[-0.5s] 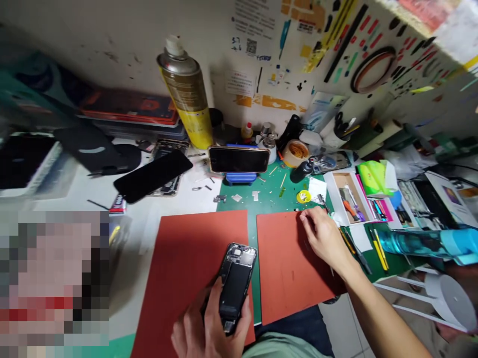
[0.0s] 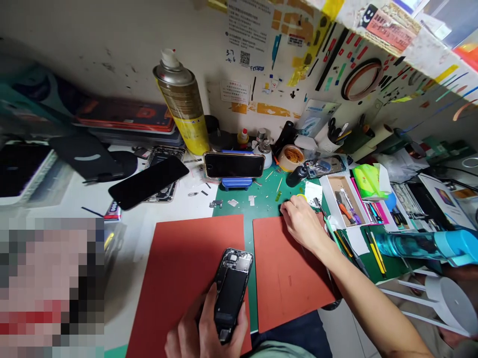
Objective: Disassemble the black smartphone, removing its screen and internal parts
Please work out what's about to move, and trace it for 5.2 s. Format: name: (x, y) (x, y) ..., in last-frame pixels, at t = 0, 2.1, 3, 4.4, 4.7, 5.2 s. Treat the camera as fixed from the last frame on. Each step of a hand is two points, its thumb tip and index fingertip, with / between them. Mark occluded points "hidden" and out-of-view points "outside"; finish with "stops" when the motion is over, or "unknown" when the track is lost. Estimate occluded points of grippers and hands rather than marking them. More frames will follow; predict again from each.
opened black smartphone: (231, 292) (236, 289) (233, 289) (235, 289) (238, 288) (242, 287)
silver precision screwdriver with red cap: hidden (324, 273) (239, 267) (222, 263) (218, 265) (208, 269)
left hand: (233, 297)/(211, 284) (237, 340)/(224, 320) (223, 326)/(221, 293) (222, 326)/(222, 293) (223, 328)/(221, 298) (227, 329)/(222, 303)
right hand: (288, 210)/(283, 216) (322, 281)/(340, 254) (246, 269)/(236, 257) (228, 267)/(213, 256) (223, 270)/(206, 265) (212, 268)/(205, 278)

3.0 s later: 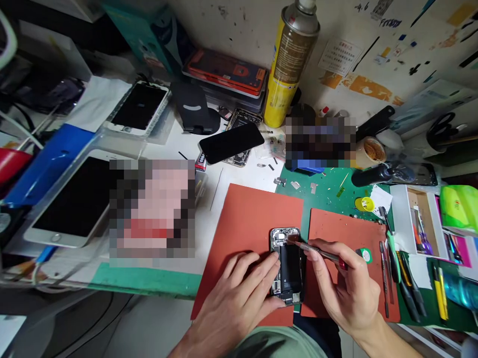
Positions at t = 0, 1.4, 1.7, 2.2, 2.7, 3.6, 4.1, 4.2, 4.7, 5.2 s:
silver precision screwdriver with red cap: (317, 252) (304, 243) (298, 242) (289, 242) (288, 241) (293, 245) (320, 249) (321, 252) (343, 277) (366, 296)
left hand: (283, 295)/(280, 264) (280, 294)/(280, 265) (280, 296)/(277, 269) (281, 298)/(276, 273) (283, 299)/(274, 275) (283, 298)/(276, 270) (277, 295)/(279, 271) (264, 276)/(273, 266) (292, 273)/(300, 281) (344, 230)/(338, 237)
right hand: (316, 255)/(321, 242) (301, 246)/(300, 233) (297, 248)/(288, 237) (290, 242)/(284, 249) (289, 246)/(283, 248) (290, 247)/(286, 247) (319, 248)/(332, 249) (325, 247)/(336, 251) (360, 276)/(361, 277) (370, 295)/(374, 300)

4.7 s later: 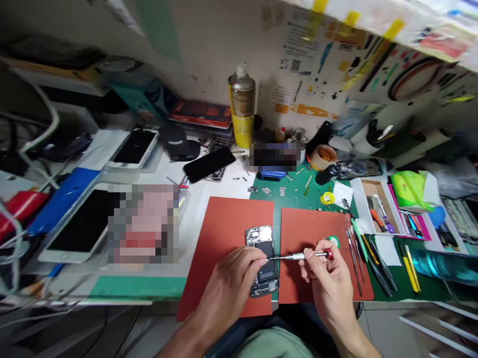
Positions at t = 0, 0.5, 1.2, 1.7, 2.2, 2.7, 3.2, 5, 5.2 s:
silver precision screwdriver with red cap: (301, 257) (327, 277) (323, 275) (325, 275) (339, 261) (351, 248) (302, 271) (318, 251) (318, 251)
left hand: (257, 258)/(265, 264) (308, 221)/(306, 229) (312, 212)/(311, 219) (308, 210)/(313, 217) (250, 262)/(243, 272) (257, 296)/(246, 237) (260, 302)/(249, 248) unknown
right hand: (310, 251)/(318, 256) (334, 274)/(340, 279) stops

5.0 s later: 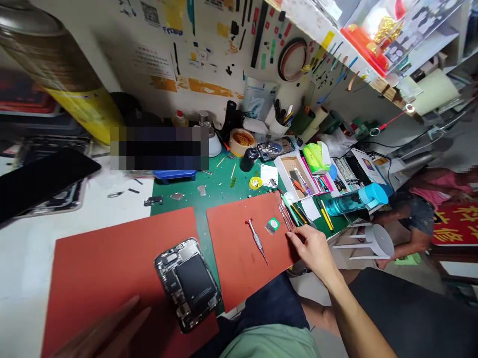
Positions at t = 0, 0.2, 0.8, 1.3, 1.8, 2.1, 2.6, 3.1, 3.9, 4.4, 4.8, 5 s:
opened black smartphone: (188, 283) (188, 283) (192, 287) (192, 286) (193, 285) (194, 285) (193, 286) (191, 286) (182, 292) stops
silver precision screwdriver with red cap: (257, 240) (257, 240) (231, 229) (209, 231) (196, 243) (190, 242) (190, 242) (187, 241) (210, 229) (205, 236) (226, 234) (232, 234)
right hand: (292, 231)/(290, 239) (265, 242)/(264, 242) (224, 241)/(231, 222) (204, 242)/(200, 230) (179, 243)/(187, 254) (176, 247)/(182, 256) (179, 248)/(179, 257) (181, 247)/(178, 251) (196, 231)/(205, 226) (191, 233)/(212, 228) (217, 232)/(234, 227) (224, 232)/(240, 227)

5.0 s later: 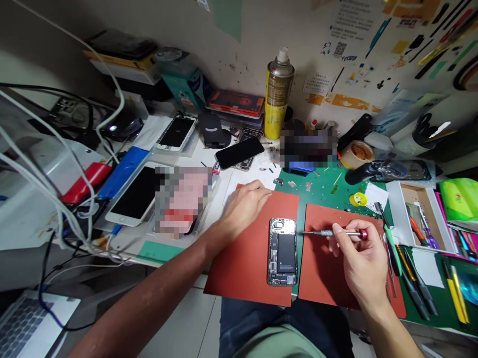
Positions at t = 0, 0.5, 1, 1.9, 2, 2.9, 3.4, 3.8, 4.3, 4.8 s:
silver precision screwdriver with red cap: (332, 233) (333, 232) (323, 232) (306, 226) (305, 226) (300, 226) (298, 225) (299, 226) (300, 225) (303, 225)
left hand: (268, 195)/(272, 197) (266, 195)/(271, 198) (248, 227)/(254, 225) (276, 284)/(276, 261) (276, 283)/(276, 259) (275, 283)/(275, 259) (276, 283)/(275, 260) (276, 284)/(274, 262) (276, 282)/(275, 260) (277, 284)/(276, 258)
right hand: (335, 227)/(346, 231) (335, 230)/(347, 233) (324, 232)/(330, 231) (309, 227)/(312, 227) (309, 226)/(312, 228) (305, 227)/(307, 233) (302, 229)/(302, 231) (303, 228)/(303, 229) stops

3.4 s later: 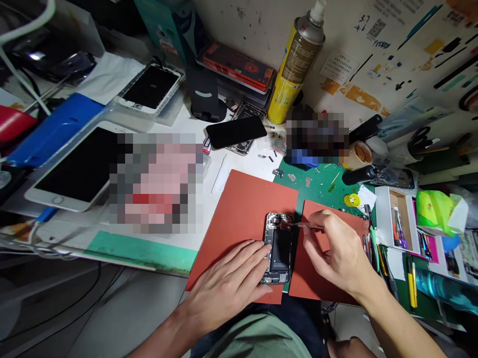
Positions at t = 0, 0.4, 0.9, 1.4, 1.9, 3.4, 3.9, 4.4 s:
silver precision screwdriver with red cap: (304, 225) (304, 225) (306, 225) (309, 225) (323, 235) (329, 252) stops
left hand: (270, 283)/(270, 258) (270, 284)/(269, 260) (270, 283)/(270, 258) (271, 284)/(272, 257) (269, 253)/(276, 243) (259, 193)/(264, 194) (257, 198)/(266, 190) (265, 180)/(269, 179)
right hand: (308, 230)/(309, 232) (308, 229)/(310, 230) (311, 228)/(312, 231) (309, 229)/(312, 227) (327, 230)/(337, 234) (333, 249)/(341, 251) stops

